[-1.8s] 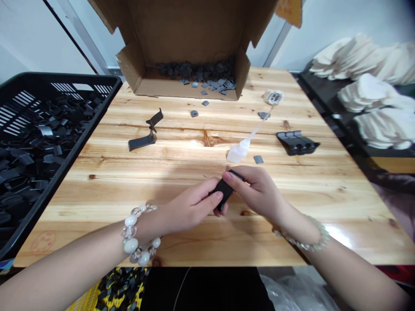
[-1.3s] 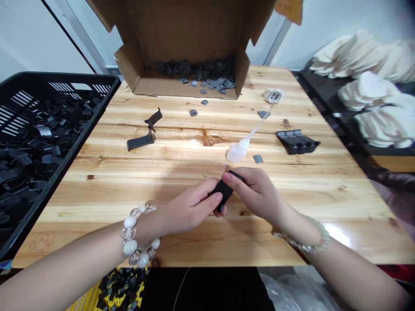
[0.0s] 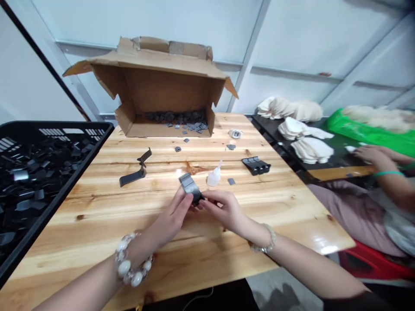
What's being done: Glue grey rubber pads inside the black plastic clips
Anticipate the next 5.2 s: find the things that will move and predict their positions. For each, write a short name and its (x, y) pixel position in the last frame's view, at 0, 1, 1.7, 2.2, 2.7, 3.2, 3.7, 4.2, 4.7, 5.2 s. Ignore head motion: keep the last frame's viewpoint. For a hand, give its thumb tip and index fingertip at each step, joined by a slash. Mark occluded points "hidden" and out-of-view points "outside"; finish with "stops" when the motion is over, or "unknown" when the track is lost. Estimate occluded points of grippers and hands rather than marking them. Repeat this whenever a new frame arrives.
black plastic clip: (191, 188) (265, 161) stops
black plastic clip: (132, 177) (156, 175) (173, 182) (181, 186) (184, 189) (185, 187) (182, 189) stops
grey rubber pad: (231, 147) (231, 147) (227, 146) (250, 224) (264, 234) (280, 246) (250, 227) (230, 158) (228, 169) (228, 169)
small bunch of grey rubber pads: (231, 148) (231, 148) (231, 148) (231, 148) (231, 148) (231, 148) (231, 148) (231, 148) (228, 160) (227, 167)
left hand: (192, 194)/(198, 191) (154, 177)/(157, 171) (169, 186)/(175, 176) (177, 187)/(183, 178) (185, 189)/(185, 181) (187, 189)/(184, 180) (188, 195)/(187, 183) (187, 195)/(188, 183) (187, 196)/(188, 183) (189, 193)/(190, 185)
right hand: (200, 202)/(195, 206) (279, 158)/(278, 159) (226, 144)/(228, 143) (246, 156)/(244, 157) (257, 240)/(242, 222) (270, 236)/(264, 225) (249, 227)/(249, 231) (230, 154)/(230, 154) (226, 159)/(227, 162) (231, 189)/(231, 191)

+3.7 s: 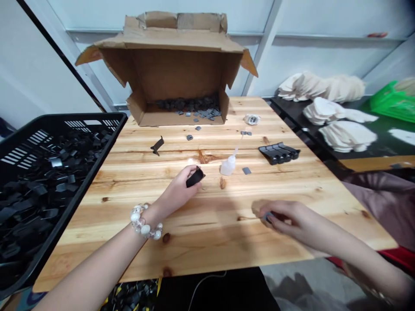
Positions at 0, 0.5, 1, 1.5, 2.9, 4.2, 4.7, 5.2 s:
black plastic clip: (195, 177) (194, 178) (192, 176) (193, 176) (203, 185) stops
white glue bottle: (228, 166) (228, 166) (228, 166) (228, 166) (239, 159) hidden hidden hidden
grey rubber pad: (246, 171) (246, 171) (246, 171) (251, 171) (219, 201) stops
grey rubber pad: (269, 217) (247, 145) (250, 158) stops
small bunch of grey rubber pads: (246, 133) (246, 133) (243, 148) (245, 155) stops
left hand: (201, 182)/(200, 171) (200, 183)/(200, 171) (200, 183)/(201, 171) (202, 181)/(203, 173) (205, 189)/(206, 181) (209, 192)/(208, 199) stops
right hand: (266, 217)/(265, 221) (245, 141)/(246, 142) (241, 147)/(242, 150) (246, 178)/(246, 180) (232, 164)/(233, 159) unknown

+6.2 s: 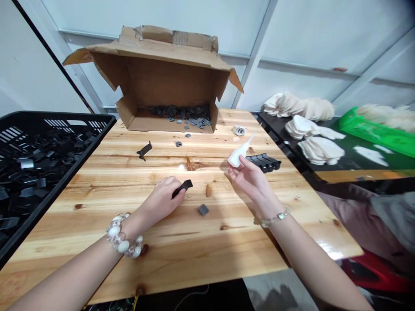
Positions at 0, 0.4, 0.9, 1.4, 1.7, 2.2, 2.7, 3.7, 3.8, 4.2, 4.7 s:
white glue bottle: (238, 156) (249, 134) hidden outside (312, 41) (215, 163) (221, 159) (234, 159) stops
left hand: (185, 189)/(181, 197) (185, 190)/(182, 195) (185, 190)/(182, 196) (185, 189)/(182, 196) (184, 189)/(182, 196) (180, 185)/(181, 189) (173, 182)/(177, 179) (180, 183)/(182, 183) (181, 183)/(182, 184) (181, 184)/(181, 184) (182, 186)/(182, 189)
right hand: (239, 156)/(240, 156) (249, 137)/(255, 135) unknown

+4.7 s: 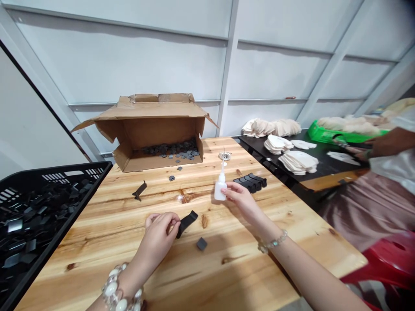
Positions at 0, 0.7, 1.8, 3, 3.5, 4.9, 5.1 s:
white glue bottle: (220, 188) (248, 169) (296, 164) (260, 165) (234, 181) (213, 164) (214, 164)
right hand: (222, 189)/(223, 186) (249, 173)/(251, 167) (299, 165)/(288, 160) (266, 165)/(263, 165) (235, 180)/(232, 181) (210, 166)/(212, 163) (212, 163)/(215, 160)

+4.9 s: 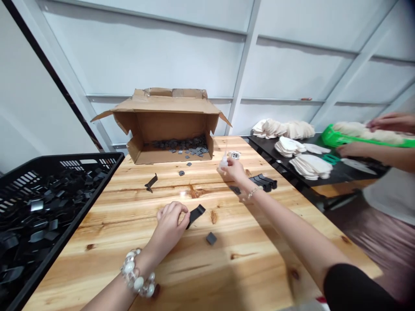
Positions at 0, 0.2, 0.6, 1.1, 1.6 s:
left hand: (187, 213)/(188, 215) (187, 212)/(187, 213) (189, 213)/(188, 208) (191, 209)/(190, 201) outside
right hand: (221, 163)/(223, 161) (223, 161)/(225, 158) (240, 172)/(238, 172) (316, 221)/(258, 210) outside

